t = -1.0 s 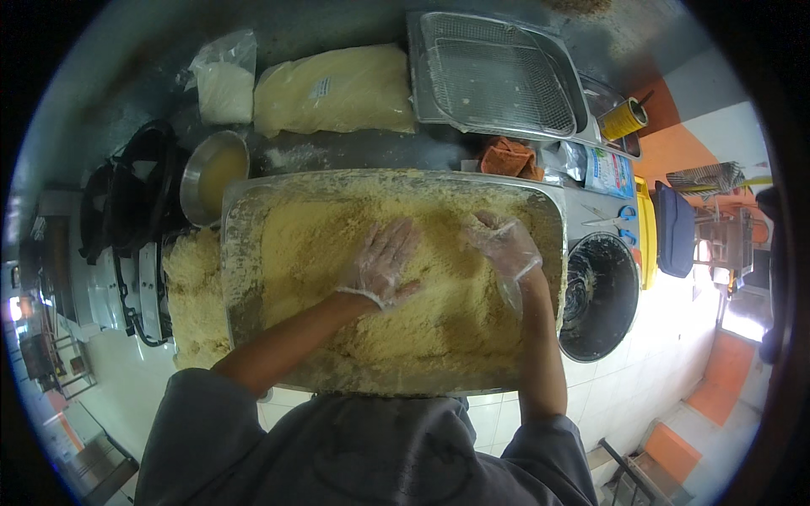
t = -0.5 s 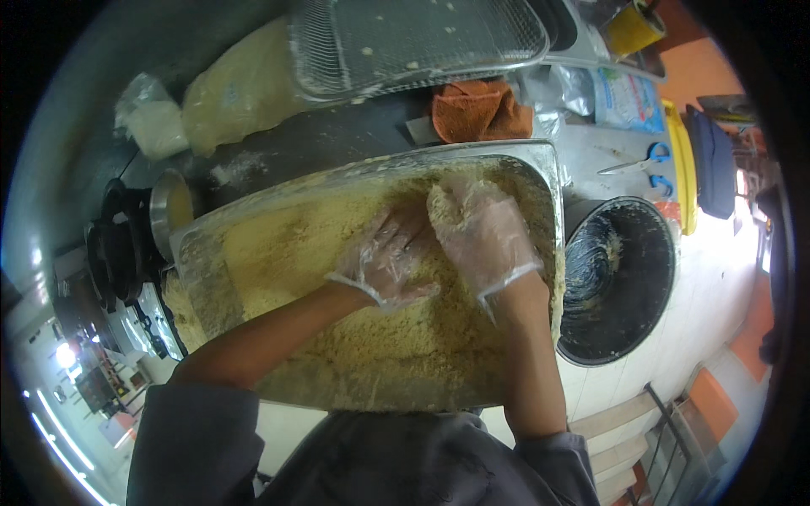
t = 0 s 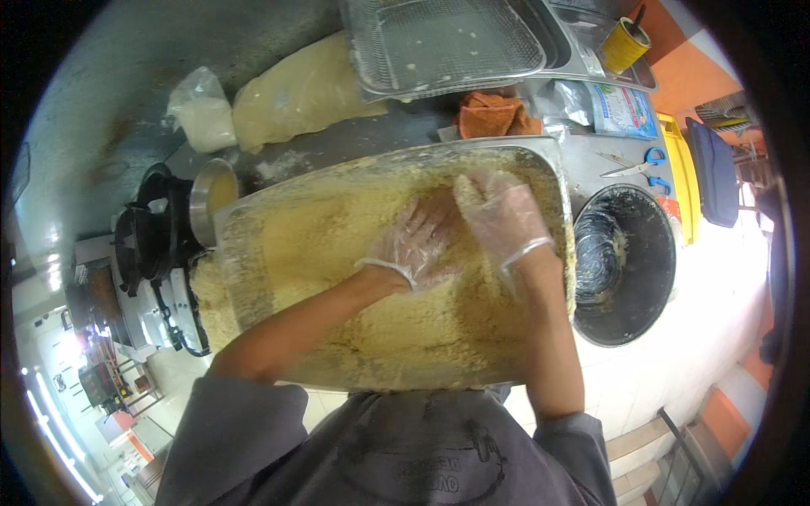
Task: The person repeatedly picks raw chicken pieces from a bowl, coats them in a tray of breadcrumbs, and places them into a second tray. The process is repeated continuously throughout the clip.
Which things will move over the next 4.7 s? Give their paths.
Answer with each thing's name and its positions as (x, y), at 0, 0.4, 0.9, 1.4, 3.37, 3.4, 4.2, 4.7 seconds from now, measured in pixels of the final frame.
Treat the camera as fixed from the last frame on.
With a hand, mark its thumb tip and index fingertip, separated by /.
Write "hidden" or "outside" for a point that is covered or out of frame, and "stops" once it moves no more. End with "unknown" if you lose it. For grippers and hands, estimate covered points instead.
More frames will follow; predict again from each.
breaded chicken fillet: (466, 192) (471, 193) (471, 196) (467, 196) (471, 169) (472, 171) (450, 186) (440, 197)
left hand: (452, 273)/(451, 215) (388, 267)/(382, 212) (439, 292)/(445, 232) (466, 290)/(468, 233) (435, 269)/(456, 225) (429, 270)/(447, 224) (372, 259)/(348, 212) (398, 255)/(387, 195)
right hand: (463, 192)/(471, 180) (472, 197)/(479, 183) (468, 200)/(475, 185) (467, 201)/(474, 187) (466, 186)/(478, 185) (465, 186)/(477, 185) (466, 198)/(469, 198) (441, 200)/(461, 201)

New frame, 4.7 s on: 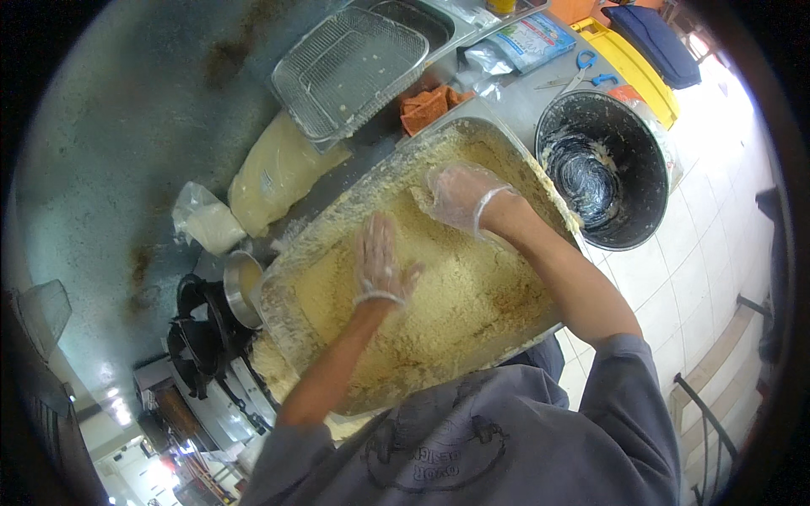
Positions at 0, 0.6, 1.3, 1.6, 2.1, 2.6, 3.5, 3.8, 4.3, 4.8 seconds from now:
breaded chicken fillet: (423, 199) (411, 197) (429, 213) (411, 250) (432, 252) (438, 246) (424, 252) (411, 255) (415, 226) (327, 277)
left hand: (420, 268)/(384, 221) (454, 284)/(438, 237) (436, 285)/(423, 259) (383, 310)/(379, 314) (381, 363)/(367, 358) (386, 362)/(372, 357) (387, 363)/(375, 358) (382, 362)/(370, 357) (357, 385)/(342, 382) (312, 430)/(305, 424)
right hand: (423, 200)/(443, 194) (426, 207)/(430, 198) (424, 208)/(433, 201) (417, 252)/(425, 225) (434, 253)/(449, 230) (450, 227)/(436, 226) (421, 243)/(438, 237) (425, 251)/(434, 244) (419, 205)/(415, 190) (324, 275)/(307, 247)

